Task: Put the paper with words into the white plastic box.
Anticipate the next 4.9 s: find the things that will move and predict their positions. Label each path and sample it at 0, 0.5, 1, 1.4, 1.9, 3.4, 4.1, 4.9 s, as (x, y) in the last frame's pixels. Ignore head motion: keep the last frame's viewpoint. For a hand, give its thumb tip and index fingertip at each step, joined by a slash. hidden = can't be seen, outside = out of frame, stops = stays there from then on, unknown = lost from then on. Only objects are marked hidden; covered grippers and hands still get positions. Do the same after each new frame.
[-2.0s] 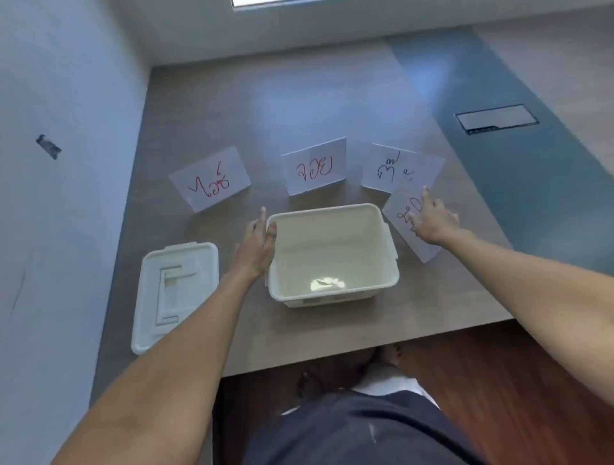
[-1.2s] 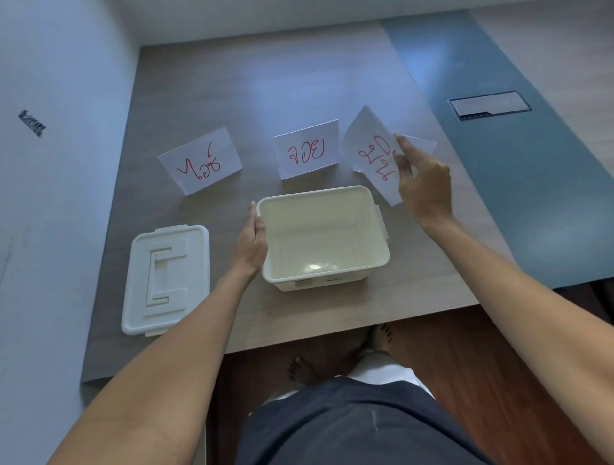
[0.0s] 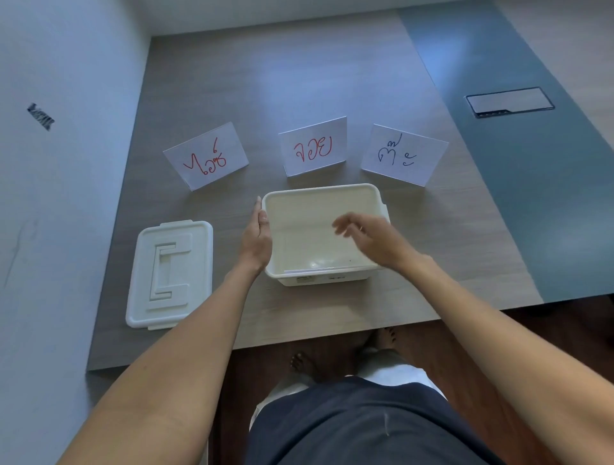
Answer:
white card with dark word ต๊ะ: (403, 155) (403, 155) (397, 148) (373, 104) (319, 161) hidden hidden hidden
white card with red word จอย: (314, 147) (314, 147) (314, 147) (314, 147) (314, 147) (314, 147) (307, 132) (322, 218)
left hand: (262, 211)/(258, 197) (267, 207)/(276, 203) (267, 208)/(277, 214) (266, 208)/(277, 216) (266, 206)/(277, 216) (267, 202)/(263, 186) stops
right hand: (354, 227)/(337, 228) (407, 157)/(416, 133) (415, 166)/(408, 163) (403, 129)/(397, 117) (351, 185)/(344, 178) (325, 139)/(321, 115) (337, 118)/(324, 110) (357, 210)/(345, 201)

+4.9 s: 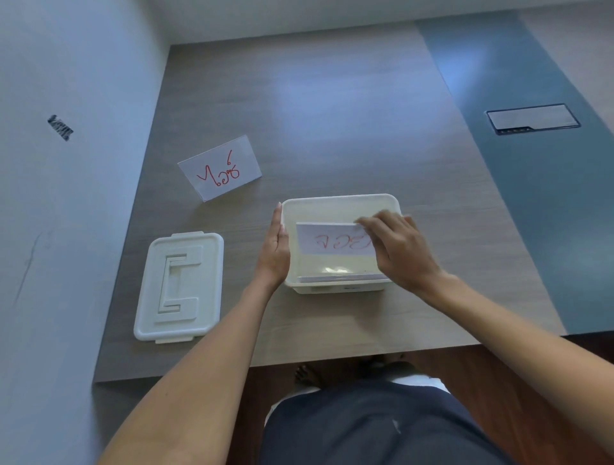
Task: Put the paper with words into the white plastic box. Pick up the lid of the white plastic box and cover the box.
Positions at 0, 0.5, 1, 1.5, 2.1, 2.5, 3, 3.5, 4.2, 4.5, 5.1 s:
white card with red word จอย: (337, 239) (333, 275) hidden hidden hidden hidden hidden hidden hidden hidden hidden
white card with red word ไอซ์: (221, 169) (221, 169) (221, 169) (221, 169) (247, 174) (294, 143) (338, 170) (341, 259) (345, 268) (345, 268) hidden
left hand: (283, 226)/(280, 204) (282, 227)/(279, 205) (283, 225)/(280, 203) (281, 225)/(278, 204) (283, 224)/(280, 202) (282, 225)/(281, 204) (282, 224)/(280, 204) (282, 224)/(279, 202) (288, 224)/(279, 202) (248, 240)/(229, 216) (148, 309)/(111, 301)
right hand: (374, 232)/(362, 223) (364, 269)/(358, 270) (316, 169)/(310, 169) (246, 144)/(239, 131) (271, 147)/(265, 154) (325, 123)/(316, 129) (375, 148)/(367, 151) (372, 242)/(364, 240) (343, 212)/(334, 199) (293, 206)/(289, 191) (201, 246)/(195, 230)

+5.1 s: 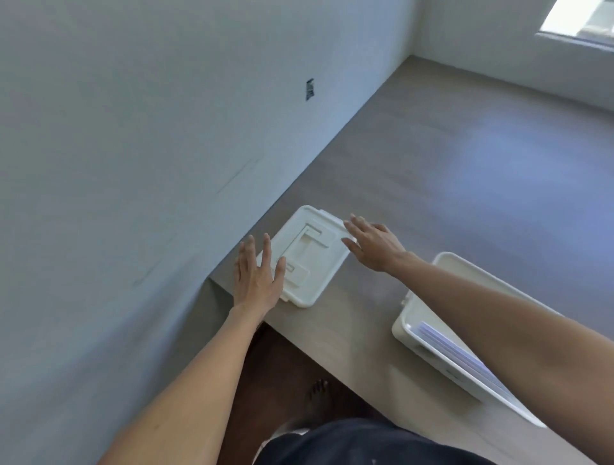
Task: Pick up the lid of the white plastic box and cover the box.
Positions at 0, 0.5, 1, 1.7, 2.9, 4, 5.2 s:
white plastic lid with handle: (304, 255) (302, 254) (309, 253) (404, 215) (485, 322) (478, 308) (491, 276)
white plastic box: (470, 345) (470, 345) (470, 345) (470, 345) (470, 345) (457, 326) (469, 295)
left hand: (282, 259)/(263, 234) (286, 290)/(260, 269) (268, 266)/(244, 260) (348, 200)/(329, 196) (423, 287)/(426, 265) (424, 269)/(419, 270) (441, 232)/(431, 251)
right hand: (347, 238)/(348, 221) (326, 232)/(341, 213) (342, 228)/(347, 243) (472, 217)/(473, 233) (575, 366)/(572, 386) (546, 329)/(537, 347) (581, 299)/(565, 320)

